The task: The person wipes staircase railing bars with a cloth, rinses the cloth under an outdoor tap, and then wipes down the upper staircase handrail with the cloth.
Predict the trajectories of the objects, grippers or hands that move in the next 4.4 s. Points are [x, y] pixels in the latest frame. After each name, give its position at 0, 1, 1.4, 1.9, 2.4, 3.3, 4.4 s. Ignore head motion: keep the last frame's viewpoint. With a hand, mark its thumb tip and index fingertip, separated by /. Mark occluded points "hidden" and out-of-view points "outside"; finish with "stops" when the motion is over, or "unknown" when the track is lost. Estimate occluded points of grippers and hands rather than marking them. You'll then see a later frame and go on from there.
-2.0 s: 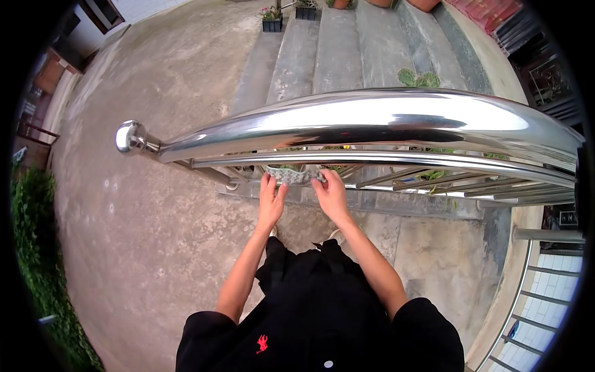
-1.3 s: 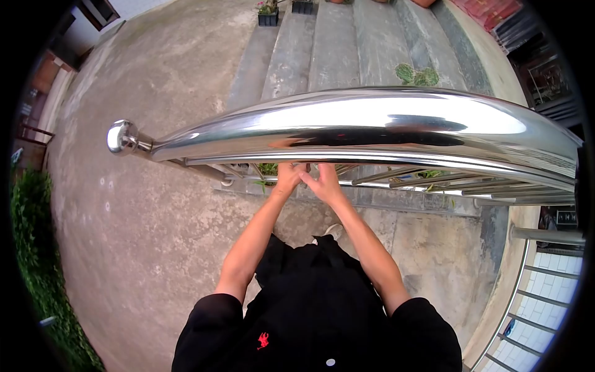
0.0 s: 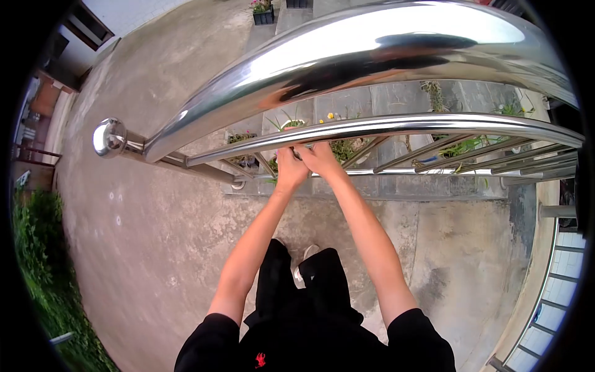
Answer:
grey patterned cleaning cloth: [297, 153] [309, 154] [308, 154] [308, 159] [303, 160] [303, 160] [309, 142]
left hand: [312, 147]/[304, 139] [321, 131]/[316, 126] [322, 134]/[318, 127] [317, 135]/[317, 131] [313, 159]/[312, 153] [310, 166]/[308, 158] [323, 142]/[319, 135]
right hand: [288, 144]/[291, 136] [289, 124]/[287, 125] [293, 128]/[288, 127] [291, 132]/[288, 131] [294, 153]/[289, 151] [294, 157]/[291, 156] [292, 124]/[290, 122]

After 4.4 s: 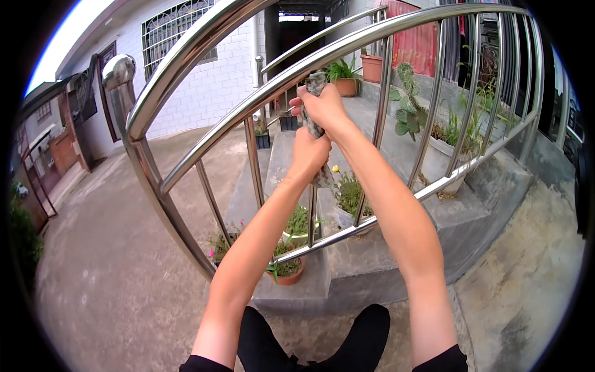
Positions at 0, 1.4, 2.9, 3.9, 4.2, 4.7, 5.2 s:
grey patterned cleaning cloth: [316, 126] [311, 203] [314, 159] [313, 218] [308, 239] [256, 174] [243, 141]
left hand: [332, 124]/[326, 127] [321, 222]/[315, 213] [325, 188]/[316, 174] [315, 229]/[310, 219] [298, 245]/[289, 228] [231, 192]/[224, 180] [272, 160]/[263, 155]
right hand: [297, 83]/[295, 90] [299, 196]/[301, 205] [298, 154]/[295, 159] [305, 218]/[313, 209] [320, 238]/[321, 228] [276, 147]/[286, 127] [236, 125]/[243, 109]

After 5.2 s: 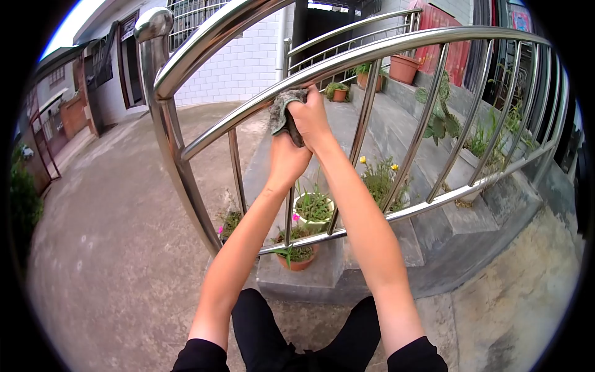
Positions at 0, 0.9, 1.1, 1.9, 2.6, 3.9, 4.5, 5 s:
grey patterned cleaning cloth: [286, 116] [284, 113] [282, 116] [283, 163] [283, 218] [282, 177] [283, 221] [287, 228]
left hand: [313, 141]/[303, 134] [309, 132]/[304, 130] [308, 133]/[303, 131] [302, 181]/[298, 174] [296, 228]/[293, 224] [300, 192]/[293, 185] [296, 232]/[287, 224] [287, 234]/[277, 227]
right hand: [284, 98]/[292, 84] [286, 102]/[284, 105] [286, 101]/[283, 104] [282, 153]/[279, 157] [283, 212]/[279, 208] [282, 169]/[281, 168] [282, 214]/[280, 209] [291, 233]/[294, 211]

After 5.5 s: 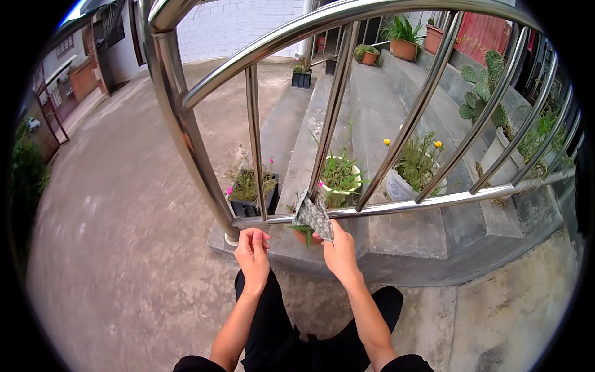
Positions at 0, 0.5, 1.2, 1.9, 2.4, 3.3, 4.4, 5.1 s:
grey patterned cleaning cloth: [313, 217] [307, 247] [240, 130] [239, 89] [241, 110] [256, 194] [66, 232] [42, 105]
left hand: [259, 229]/[263, 233] [300, 289]/[300, 285] [260, 167]/[237, 147] [271, 109]/[260, 104] [271, 133]/[267, 131] [272, 203]/[269, 198] [75, 246]/[84, 202] unknown
right hand: [326, 231]/[324, 218] [312, 243]/[306, 225] [243, 108]/[278, 76] [240, 81]/[242, 63] [242, 105]/[246, 94] [254, 192]/[258, 182] [72, 155]/[96, 165] [55, 99]/[57, 102]

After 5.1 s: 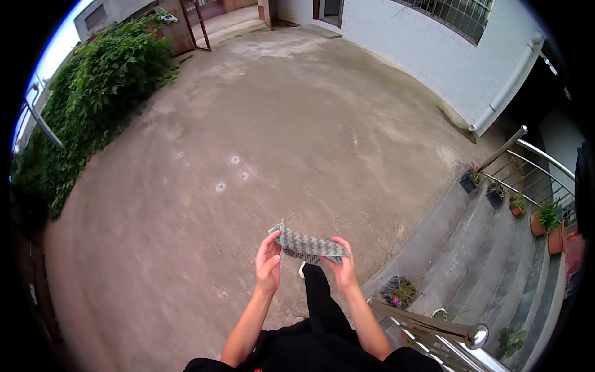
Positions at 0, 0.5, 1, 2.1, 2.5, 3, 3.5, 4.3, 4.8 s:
grey patterned cleaning cloth: [309, 246] [277, 107] [275, 48] [286, 14] [289, 11] [287, 5] [293, 1] outside outside
left hand: [272, 261]/[270, 232] [254, 113]/[250, 106] [258, 51]/[260, 51] [276, 16]/[276, 17] [280, 10]/[281, 11] [282, 5]/[281, 5] [285, 2]/[285, 2] outside outside
right hand: [341, 255]/[335, 243] [295, 109]/[296, 98] [283, 47]/[288, 42] [293, 11]/[294, 11] [295, 11]/[297, 11] [295, 3]/[296, 3] outside outside outside

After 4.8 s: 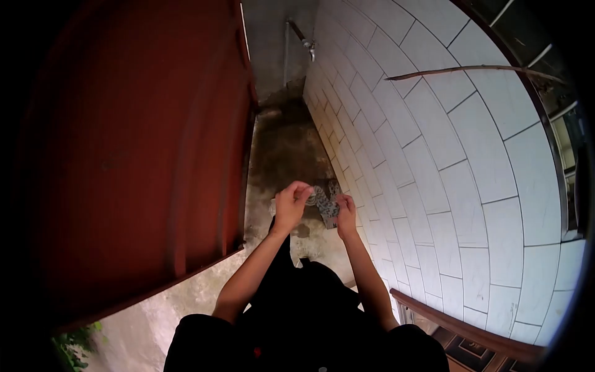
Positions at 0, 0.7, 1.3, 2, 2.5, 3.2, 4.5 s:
grey patterned cleaning cloth: [324, 204] [313, 94] [315, 76] [311, 80] [307, 82] [310, 81] hidden
metal tap handle: [311, 46] [311, 46] [313, 45] [314, 45] [316, 61] hidden hidden
left hand: [315, 184]/[313, 184] [307, 56]/[305, 49] [317, 43]/[319, 42] [317, 41]/[316, 38] [295, 76]/[299, 81] [307, 66]/[310, 73] [307, 72]/[309, 78]
right hand: [338, 193]/[332, 195] [318, 88]/[311, 86] [319, 71]/[313, 69] [316, 72]/[310, 70] [318, 70]/[310, 71] [316, 72]/[308, 71] [313, 78]/[310, 79]

